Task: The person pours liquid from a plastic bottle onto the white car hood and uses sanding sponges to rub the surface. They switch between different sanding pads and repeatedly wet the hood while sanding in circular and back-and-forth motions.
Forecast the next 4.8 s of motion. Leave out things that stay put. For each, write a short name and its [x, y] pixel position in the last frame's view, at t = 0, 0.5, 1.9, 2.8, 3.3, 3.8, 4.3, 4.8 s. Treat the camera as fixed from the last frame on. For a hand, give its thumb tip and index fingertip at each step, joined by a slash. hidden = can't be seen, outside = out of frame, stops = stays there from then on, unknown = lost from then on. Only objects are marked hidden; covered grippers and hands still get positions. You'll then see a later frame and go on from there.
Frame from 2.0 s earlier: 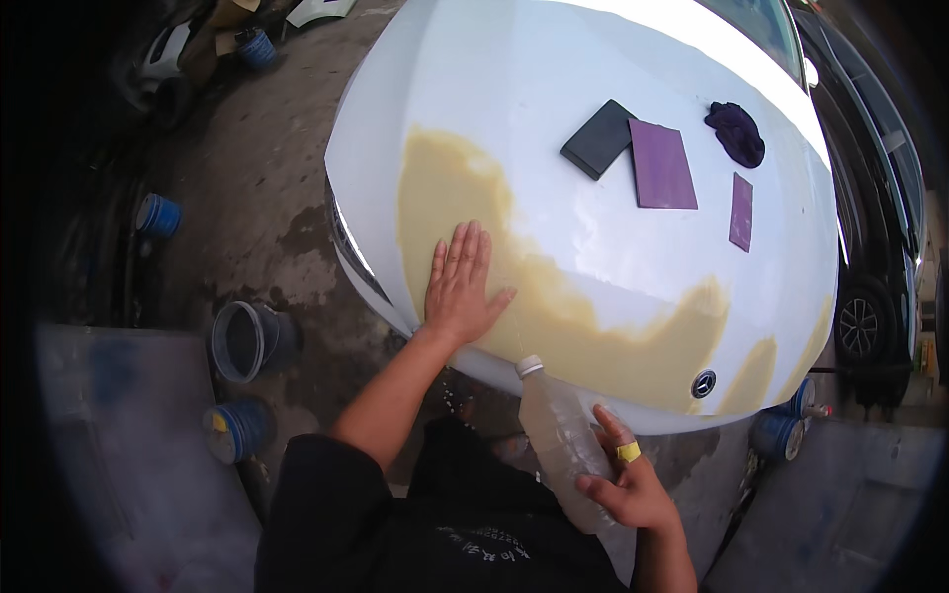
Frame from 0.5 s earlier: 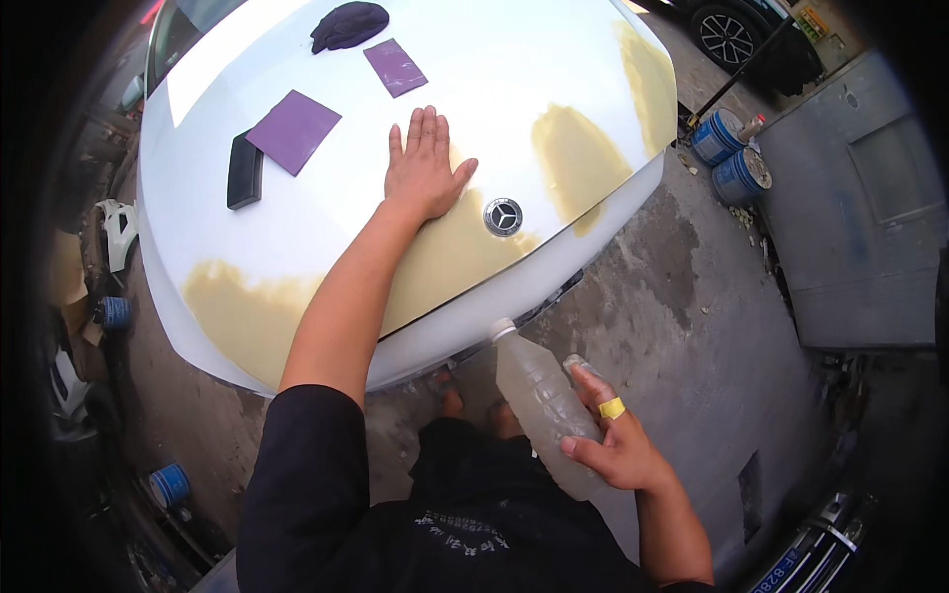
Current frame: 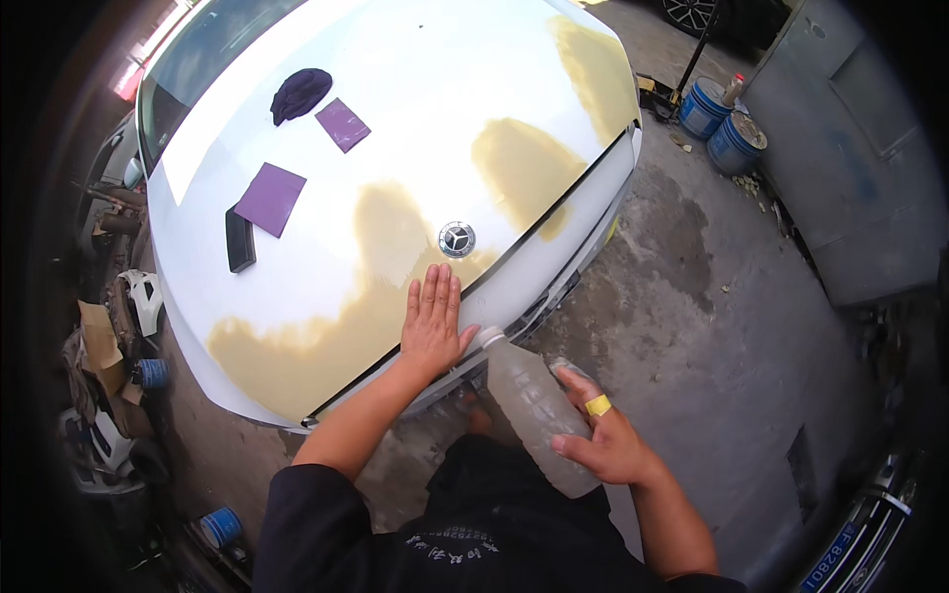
translucent plastic water bottle: [538, 412] [554, 419] [301, 299] [200, 320] [203, 311] [198, 318] stops
gray-green sanding block: [240, 239] [240, 239] [240, 239] [246, 240] [308, 207] [420, 210] [501, 233] [512, 228]
large purple sandpaper sheet: [270, 199] [270, 199] [270, 199] [270, 199] [270, 199] [270, 199] [266, 192] [237, 178]
left hand: [474, 326]/[453, 275] [516, 287]/[514, 237] [327, 314]/[308, 289] [215, 317]/[190, 322] [216, 308]/[188, 320] [225, 253]/[208, 259] [306, 206]/[300, 195] [203, 179]/[210, 177]
right hand: [555, 445]/[561, 373] [570, 449]/[575, 381] [336, 312]/[303, 246] [252, 257]/[233, 220] [293, 195]/[313, 171] [424, 201]/[448, 141] [511, 227]/[536, 176] [525, 224]/[551, 169]

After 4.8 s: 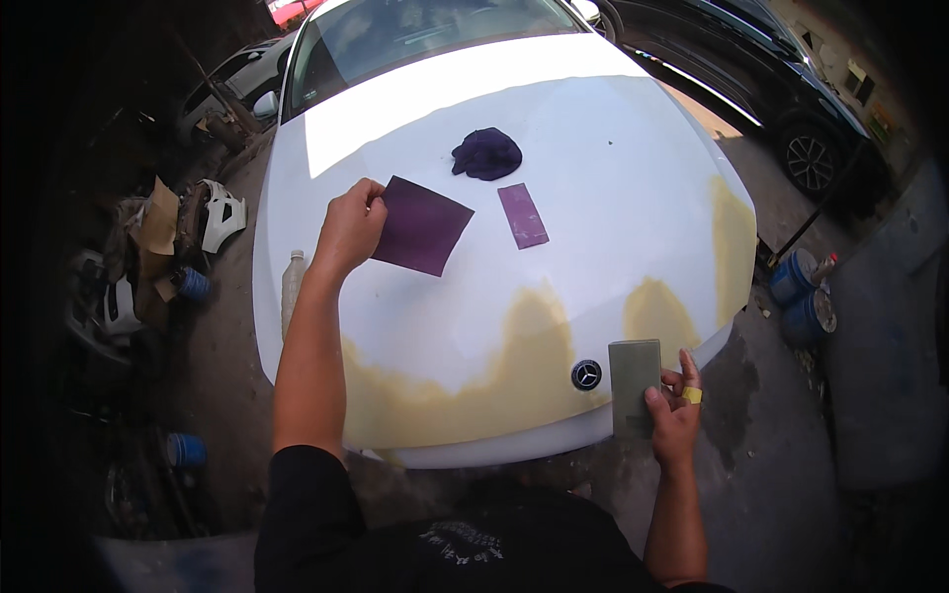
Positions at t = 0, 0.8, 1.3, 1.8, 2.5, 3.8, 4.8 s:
gray-green sanding block: [636, 387] [673, 407] [694, 452] [678, 463] [679, 472] [653, 458] [630, 374]
large purple sandpaper sheet: [421, 227] [605, 395] [629, 431] [620, 447] [626, 456] [636, 446] hidden
left hand: [378, 200]/[383, 199] [593, 375]/[615, 363] [634, 404]/[651, 397] [622, 416]/[646, 406] [625, 423]/[662, 415] [642, 436]/[633, 401] [285, 316]/[322, 315]
right hand: [649, 392]/[681, 351] [675, 392]/[687, 352] [687, 432]/[717, 391] [676, 441]/[706, 404] [675, 447]/[711, 409] [624, 458]/[665, 433] [615, 408]/[652, 361]

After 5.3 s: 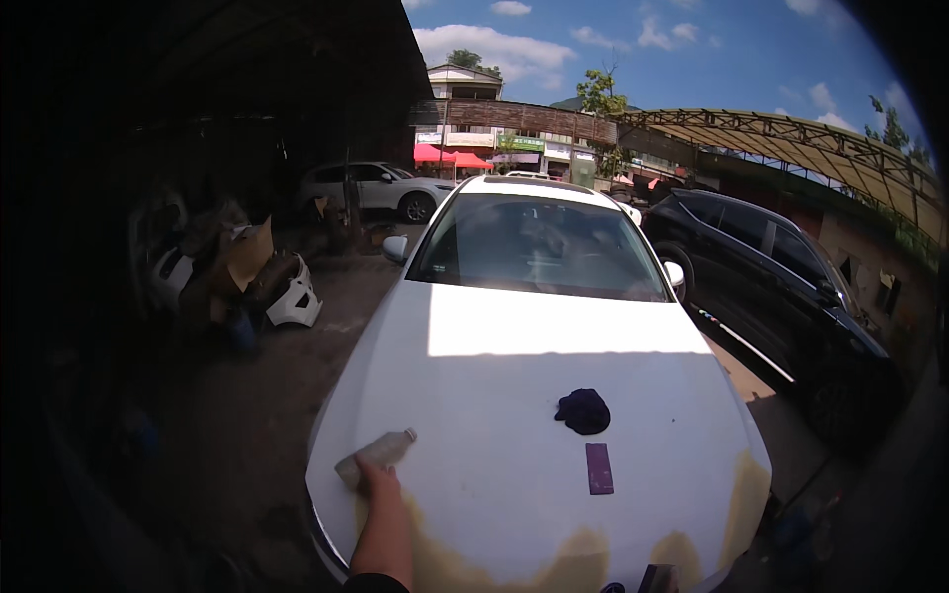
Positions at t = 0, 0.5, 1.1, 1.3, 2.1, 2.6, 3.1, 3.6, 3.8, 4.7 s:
translucent plastic water bottle: [375, 457] [515, 469] [642, 507] [642, 506] [641, 506] [641, 507] [638, 504] [634, 501] [632, 502] [633, 510]
gray-green sanding block: [657, 580] outside [656, 584] [664, 560] [666, 557] [660, 569] [656, 578] [654, 571] [668, 526] [673, 523]
large purple sandpaper sheet: hidden outside hidden hidden [663, 558] [660, 569] [654, 578] [652, 572] [665, 527] [668, 523]
left hand: [352, 454]/[365, 459] [474, 449]/[473, 441] [605, 493]/[593, 480] [601, 496]/[592, 482] [603, 494]/[592, 480] [604, 495]/[593, 480] [604, 489]/[592, 475] [596, 489]/[584, 474] [597, 488]/[585, 473] [613, 488]/[603, 473]
right hand: outside/[668, 573] outside/[677, 590] outside/[668, 571] [648, 574]/[673, 548] [650, 573]/[674, 548] [644, 585]/[659, 562] [638, 592]/[655, 569] [638, 584]/[655, 560] [652, 545]/[668, 519] [663, 531]/[674, 508]

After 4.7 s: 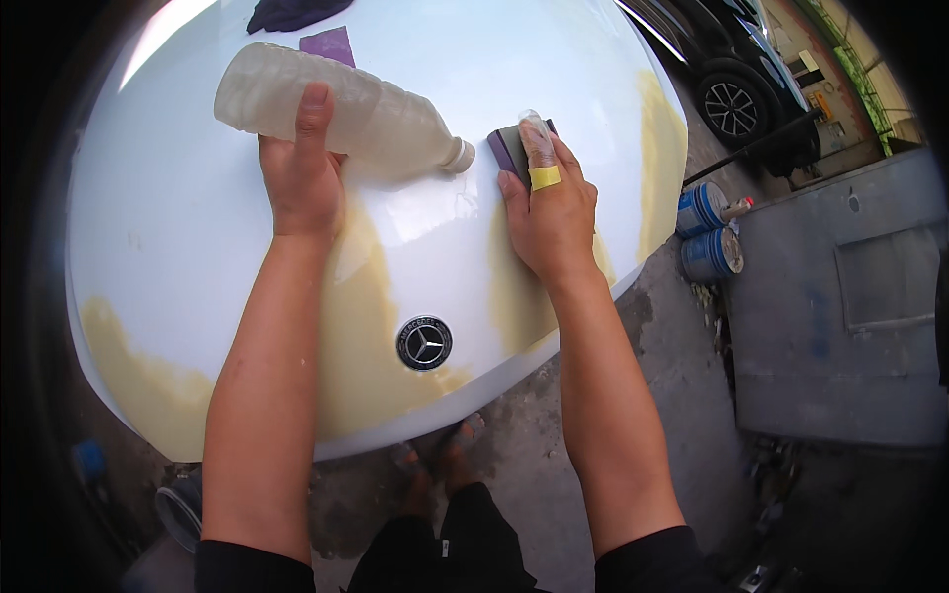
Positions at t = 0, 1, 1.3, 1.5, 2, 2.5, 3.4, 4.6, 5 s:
gray-green sanding block: [528, 163] [506, 259] [523, 177] [512, 334] [514, 357] [518, 340] [520, 348] [515, 361] [569, 316]
large purple sandpaper sheet: [516, 165] [499, 260] [512, 179] [512, 334] [514, 356] [518, 339] [520, 347] [514, 361] [563, 315]
left hand: [315, 88]/[316, 73] [294, 92]/[291, 77] [299, 87]/[294, 67] [304, 85]/[298, 67] [291, 90]/[291, 74] [293, 84]/[292, 67] [290, 87]/[295, 69] [288, 78]/[299, 66] [298, 75]/[309, 63]
right hand: [510, 183]/[524, 129] [483, 292]/[507, 235] [502, 207]/[532, 143] [490, 366]/[511, 323] [489, 369]/[511, 329] [492, 372]/[519, 335] [494, 372]/[521, 337] [477, 381]/[505, 352] [538, 319]/[580, 288]

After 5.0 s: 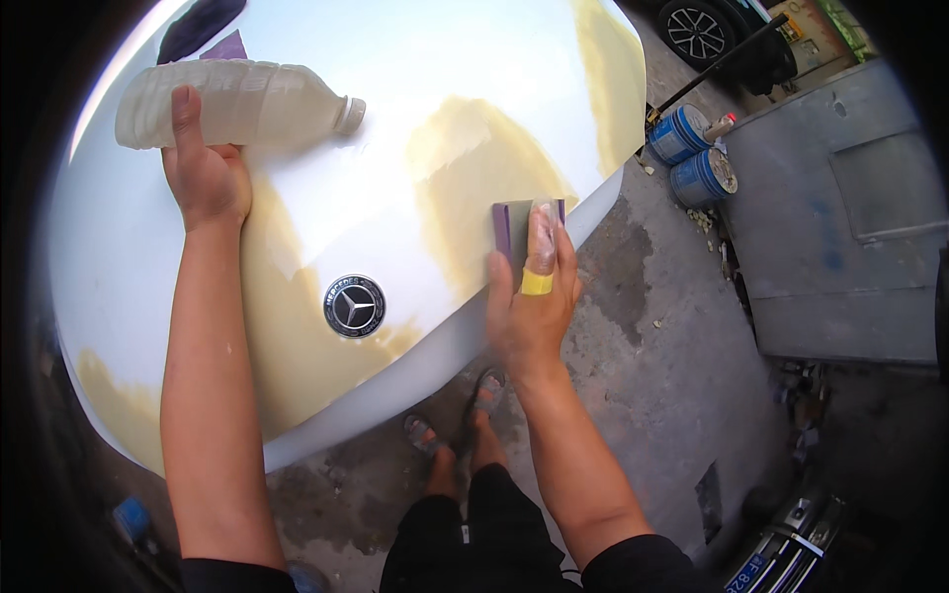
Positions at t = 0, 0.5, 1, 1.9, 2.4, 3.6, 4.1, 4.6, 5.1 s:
translucent plastic water bottle: [237, 107] [234, 107] [237, 108] [237, 109] [238, 103] [214, 128] [222, 121] [225, 115] [221, 122]
gray-green sanding block: [529, 248] [512, 268] [504, 279] [506, 274] [552, 210] [553, 186] [570, 219] [576, 224] [576, 202]
large purple sandpaper sheet: [522, 248] [508, 268] [501, 279] [504, 274] [548, 212] [552, 187] [570, 218] [576, 223] [576, 199]
left hand: [180, 86]/[203, 72] [174, 89]/[198, 74] [178, 89]/[197, 82] [183, 96]/[202, 90] [180, 95]/[202, 89] [148, 137]/[182, 117] [156, 121]/[189, 108] stops
right hand: [497, 259]/[535, 213] [477, 289]/[511, 241] [467, 304]/[497, 257] [465, 298]/[501, 246] [531, 245]/[553, 192] [554, 231]/[555, 192] [560, 256]/[566, 211] [564, 254]/[573, 206] [563, 238]/[579, 190]

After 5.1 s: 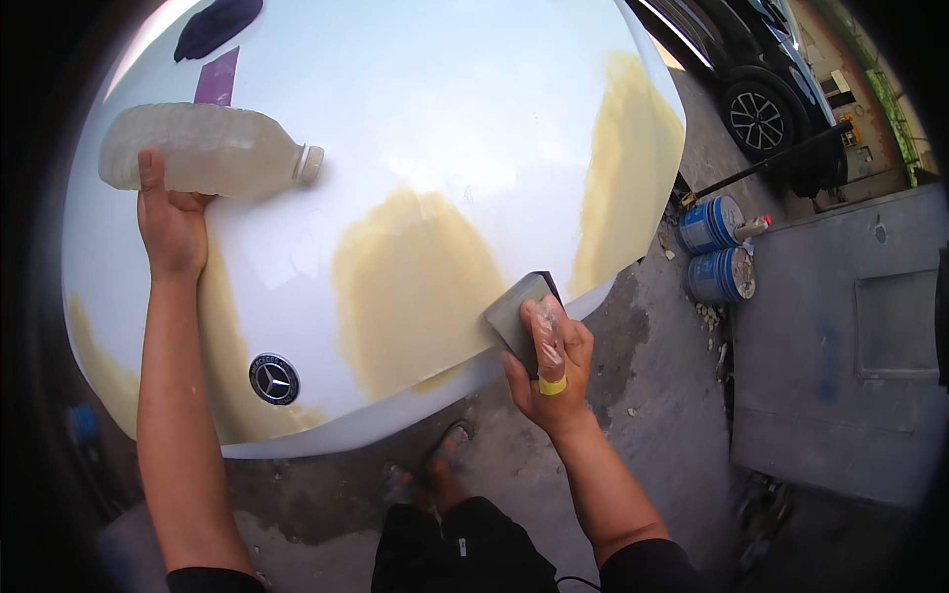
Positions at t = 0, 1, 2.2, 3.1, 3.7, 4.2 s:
gray-green sanding block: [528, 320] [462, 184] [444, 317] [418, 298] [450, 131] [466, 149]
large purple sandpaper sheet: [529, 317] [456, 188] [444, 317] [418, 298] [436, 132] [453, 149]
left hand: [146, 151]/[189, 125] [153, 146]/[197, 120] [148, 156]/[188, 125] [147, 154]/[189, 126] [163, 139]/[196, 112] [187, 147]/[216, 109]
right hand: [508, 350]/[529, 313] [448, 215]/[454, 143] [435, 337]/[426, 288] [412, 333]/[399, 284] [423, 165]/[451, 100] [435, 179]/[478, 125]

